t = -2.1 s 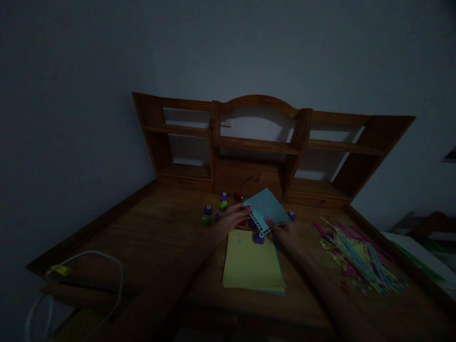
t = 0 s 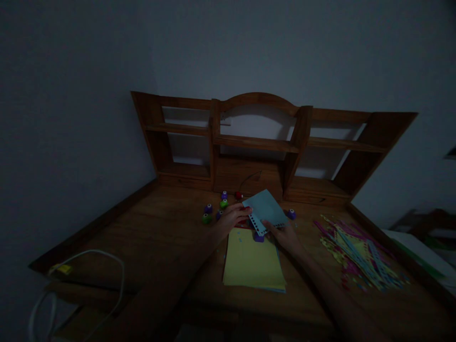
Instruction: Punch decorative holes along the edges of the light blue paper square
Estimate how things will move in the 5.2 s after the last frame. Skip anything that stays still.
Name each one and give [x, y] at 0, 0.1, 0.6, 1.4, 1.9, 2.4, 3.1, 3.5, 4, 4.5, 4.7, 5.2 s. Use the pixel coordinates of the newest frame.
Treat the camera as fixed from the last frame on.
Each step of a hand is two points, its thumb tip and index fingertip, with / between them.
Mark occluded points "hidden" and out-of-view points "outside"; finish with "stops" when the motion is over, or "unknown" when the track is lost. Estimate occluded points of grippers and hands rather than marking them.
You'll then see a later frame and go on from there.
red craft punch: [247, 210] [246, 210] [246, 210] [249, 209] [251, 209] [250, 208] [260, 214] stops
left hand: [252, 211]/[253, 208] [252, 211]/[253, 208] [252, 210]/[254, 209] [254, 210]/[255, 207] [257, 213]/[256, 207] [257, 215]/[254, 203] [256, 220]/[264, 209] stops
right hand: [265, 221]/[268, 227] [265, 221]/[268, 227] [264, 222]/[267, 227] [270, 216]/[271, 219] [271, 216]/[272, 225] unknown

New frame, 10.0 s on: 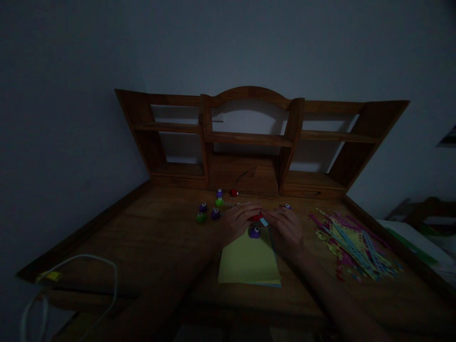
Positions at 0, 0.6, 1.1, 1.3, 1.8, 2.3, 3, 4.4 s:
light blue paper square: [264, 221] [266, 214] [261, 209] [263, 215] [268, 216] [267, 218] [264, 220] [264, 240]
red craft punch: [256, 216] [252, 209] [244, 196] [246, 199] [227, 195] [233, 205] [236, 207] [246, 218]
left hand: [252, 221]/[261, 212] [257, 219]/[254, 205] [245, 197]/[247, 197] [248, 200]/[250, 200] [227, 188]/[229, 192] [246, 203]/[248, 204] [250, 205]/[248, 210] [259, 215]/[255, 223]
right hand: [270, 223]/[263, 215] [267, 218]/[263, 211] [268, 207]/[269, 204] [266, 210]/[268, 210] [270, 210]/[275, 211] [268, 210]/[270, 208] [265, 212]/[277, 197] [259, 219]/[258, 226]

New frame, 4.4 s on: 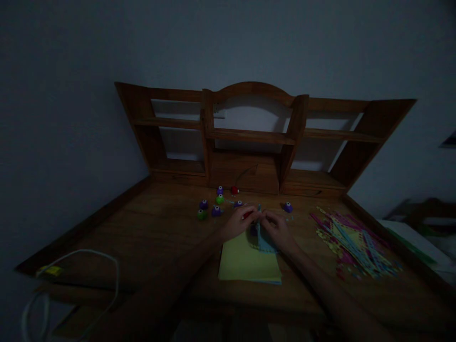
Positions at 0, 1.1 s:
light blue paper square: [265, 237] [282, 215]
red craft punch: [247, 216] [249, 205]
left hand: [261, 213]/[257, 221] [263, 206]/[257, 211]
right hand: [261, 217]/[260, 224] [290, 202]/[287, 208]

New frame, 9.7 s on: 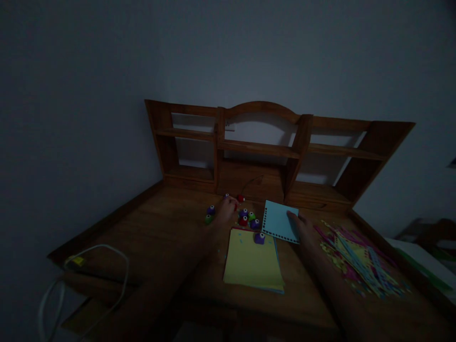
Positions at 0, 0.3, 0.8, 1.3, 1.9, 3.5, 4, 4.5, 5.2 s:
purple craft punch: [211, 210] [211, 210] [211, 210] [211, 210] [211, 210] [211, 210] hidden hidden [246, 197]

